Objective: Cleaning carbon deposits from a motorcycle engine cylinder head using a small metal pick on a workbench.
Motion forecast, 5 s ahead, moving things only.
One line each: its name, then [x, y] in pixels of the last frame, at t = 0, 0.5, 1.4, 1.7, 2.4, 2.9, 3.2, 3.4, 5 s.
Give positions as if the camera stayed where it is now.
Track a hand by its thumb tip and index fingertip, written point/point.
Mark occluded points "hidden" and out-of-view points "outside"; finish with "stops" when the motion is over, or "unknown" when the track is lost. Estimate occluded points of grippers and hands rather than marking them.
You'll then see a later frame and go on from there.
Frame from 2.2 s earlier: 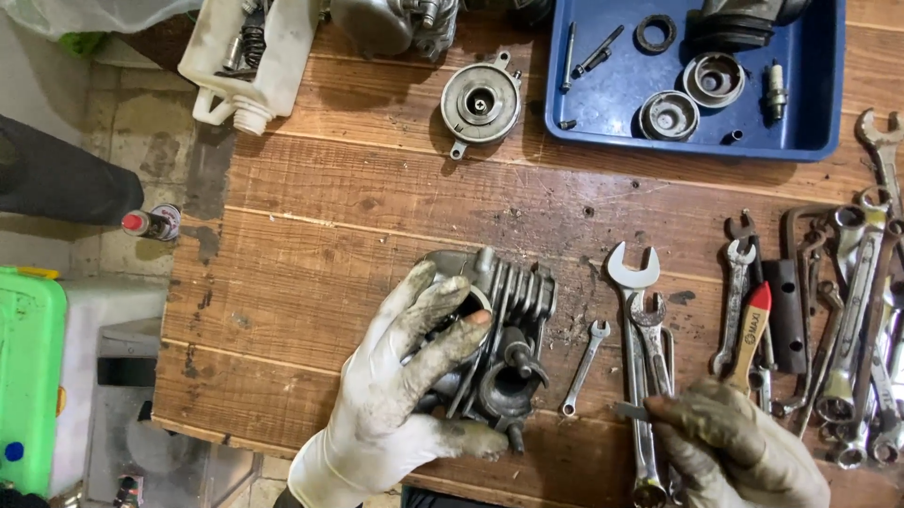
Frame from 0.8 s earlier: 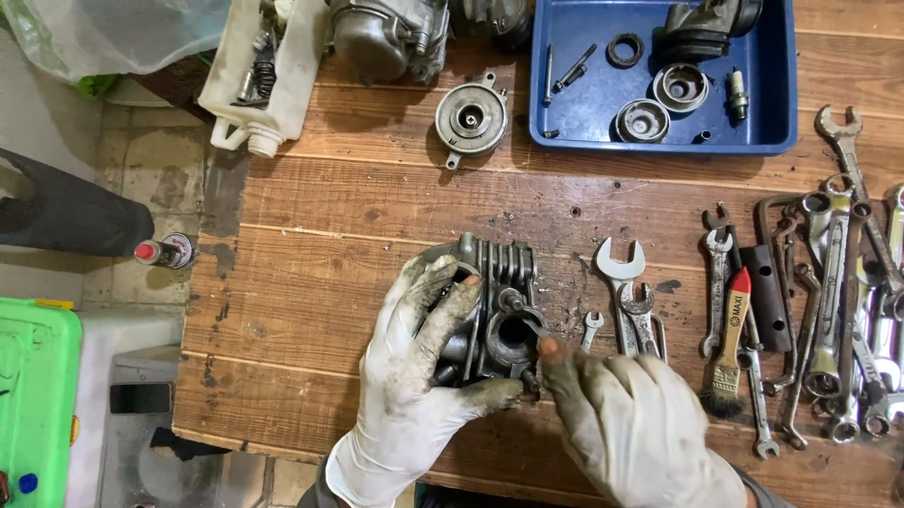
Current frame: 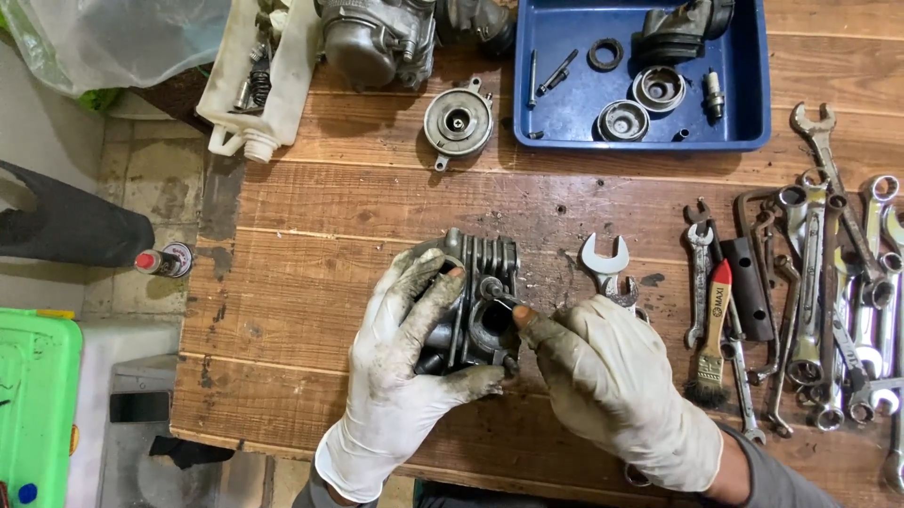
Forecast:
thin flat metal scraper blade: [511, 306] [519, 313] [519, 317] [519, 317] [519, 317] [511, 311] [506, 317] [501, 324] [686, 282]
right hand: [561, 337]/[529, 306] [561, 335]/[538, 312] [568, 337]/[543, 315] [560, 337]/[541, 312] [565, 340]/[545, 315] [550, 338]/[527, 307] [541, 338]/[519, 313] [543, 336]/[515, 312] [706, 289]/[715, 267]

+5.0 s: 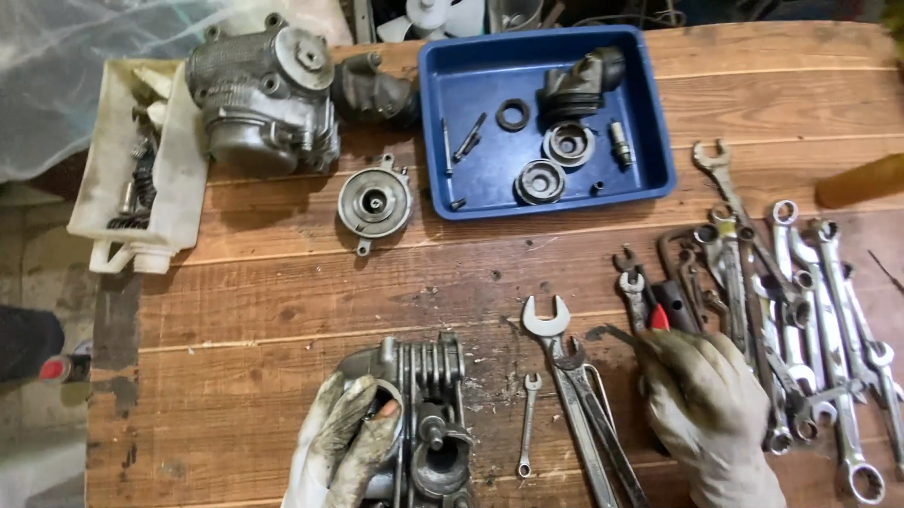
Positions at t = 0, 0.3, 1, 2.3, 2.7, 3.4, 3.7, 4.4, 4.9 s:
finned metal cylinder head: hidden hidden [401, 435] [395, 468] [395, 476] outside [411, 496] [421, 488] [426, 492]
thin flat metal scraper blade: [624, 336] [574, 330] [581, 335] stops
dark ring gasket: [513, 114] [513, 114] hidden [458, 484] [480, 468] [519, 430] [534, 422] [555, 434] [559, 443]
right hand: [643, 351]/[646, 331] [622, 359]/[611, 326] [532, 126]/[509, 113] outside/[463, 487] outside/[483, 466] [536, 479]/[521, 420] [567, 462]/[540, 409] [606, 448]/[577, 430] [574, 484]/[602, 417]

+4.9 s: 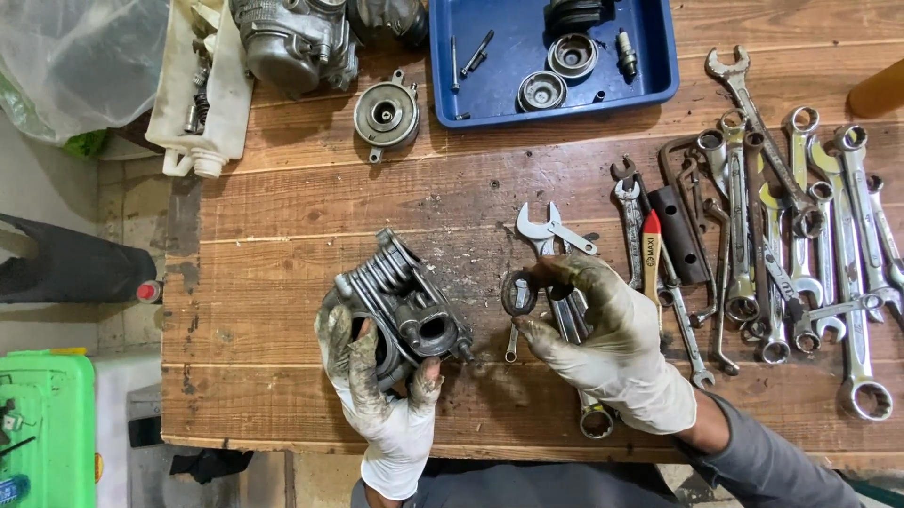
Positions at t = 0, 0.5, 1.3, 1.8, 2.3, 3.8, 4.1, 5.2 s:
dark ring gasket: [518, 294] [518, 297] [475, 331] [437, 338] [425, 348] [434, 338] stops
left hand: [432, 366]/[369, 326] [434, 366]/[370, 327] [430, 360]/[377, 321] [418, 363]/[383, 316] [398, 364]/[383, 315] [414, 357]/[386, 317] [414, 360]/[389, 316] [417, 350]/[388, 315]
right hand: [525, 320]/[551, 261] [521, 325]/[549, 266] [490, 355]/[495, 314] [470, 362]/[474, 341] [439, 376]/[455, 354] [448, 368]/[474, 290] [461, 348]/[473, 305] [453, 334]/[460, 305]

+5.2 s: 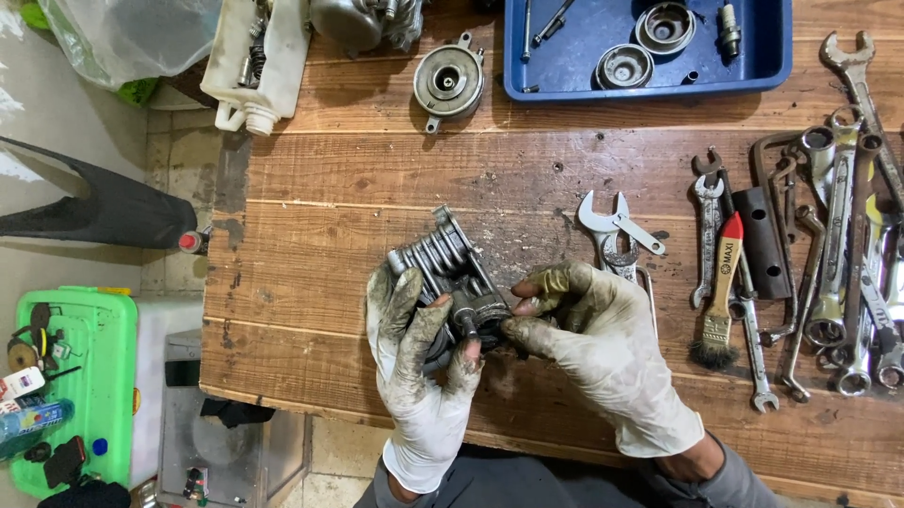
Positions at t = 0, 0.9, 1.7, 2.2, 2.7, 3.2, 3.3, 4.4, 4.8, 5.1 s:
left hand: [471, 340]/[444, 300] [472, 345]/[447, 303] [497, 352]/[443, 301] [499, 352]/[443, 304] [501, 351]/[446, 307] [503, 345]/[452, 309] [502, 344]/[452, 308] [503, 359]/[447, 305] [484, 355]/[448, 303] [478, 350]/[447, 302]
right hand: [510, 327]/[518, 297] [509, 323]/[520, 315] [503, 325]/[519, 291] [510, 322]/[524, 282] [507, 315]/[514, 292] [522, 329]/[521, 294] [520, 328]/[521, 296] [517, 334]/[514, 289] [506, 325]/[510, 287] [508, 324]/[513, 281]

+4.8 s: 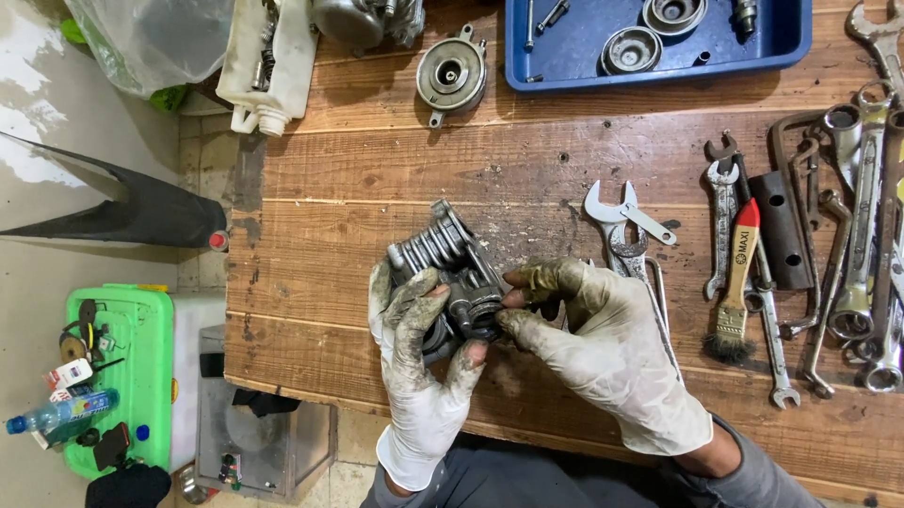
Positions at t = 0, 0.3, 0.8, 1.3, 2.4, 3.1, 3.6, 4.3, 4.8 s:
left hand: [478, 346]/[443, 294] [472, 341]/[443, 294] [473, 332]/[443, 295] [462, 335]/[443, 296] [496, 340]/[448, 291] [473, 333]/[455, 291] [467, 322]/[452, 287] [479, 324]/[453, 284] [487, 330]/[455, 290]
right hand: [502, 316]/[507, 278] [504, 315]/[509, 273] [502, 315]/[505, 281] [503, 310]/[499, 272] [517, 306]/[517, 279] [503, 310]/[512, 285] [501, 307]/[516, 286] [516, 314]/[511, 287] [511, 312]/[516, 295]

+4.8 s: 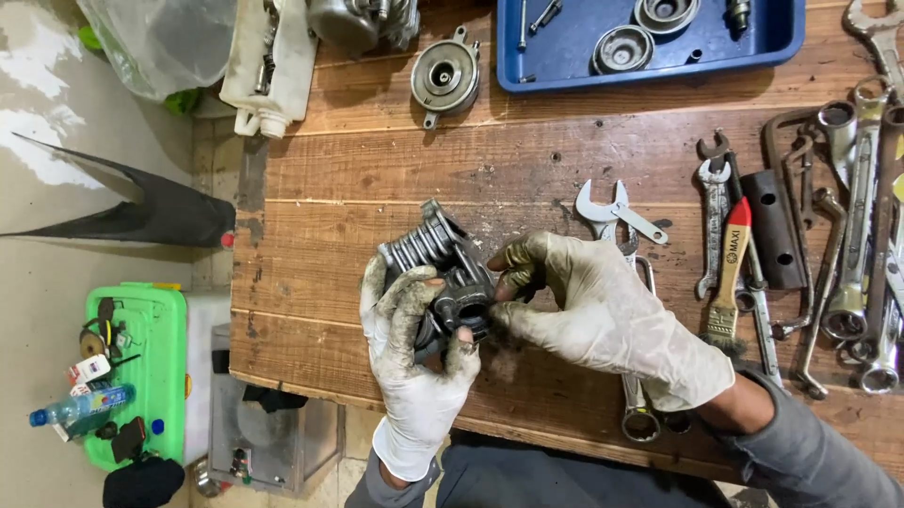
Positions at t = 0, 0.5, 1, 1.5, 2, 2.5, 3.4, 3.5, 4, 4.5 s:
finned metal cylinder head: [438, 279] [434, 273] [429, 281] [429, 288] [459, 265] [474, 250] [447, 242] [444, 241] [432, 260] [422, 277]
dark ring gasket: [476, 315] [475, 309] [476, 314] [468, 318] [491, 305] hidden hidden hidden [466, 293] [463, 307]
left hand: [467, 328]/[437, 289] [461, 324]/[437, 285] [453, 328]/[440, 293] [447, 329]/[432, 290] [470, 315]/[448, 270] [480, 299]/[458, 269] [466, 286]/[447, 261] [461, 281]/[447, 260] [441, 321]/[421, 261] [394, 324]/[394, 269]
right hand: [494, 311]/[499, 294] [491, 299]/[490, 279] [473, 315]/[471, 266] [495, 306]/[497, 250] [756, 364]/[742, 404] [630, 359]/[658, 378] [496, 327]/[512, 264] [495, 318]/[509, 265] [535, 308]/[558, 257] [509, 322]/[519, 267]

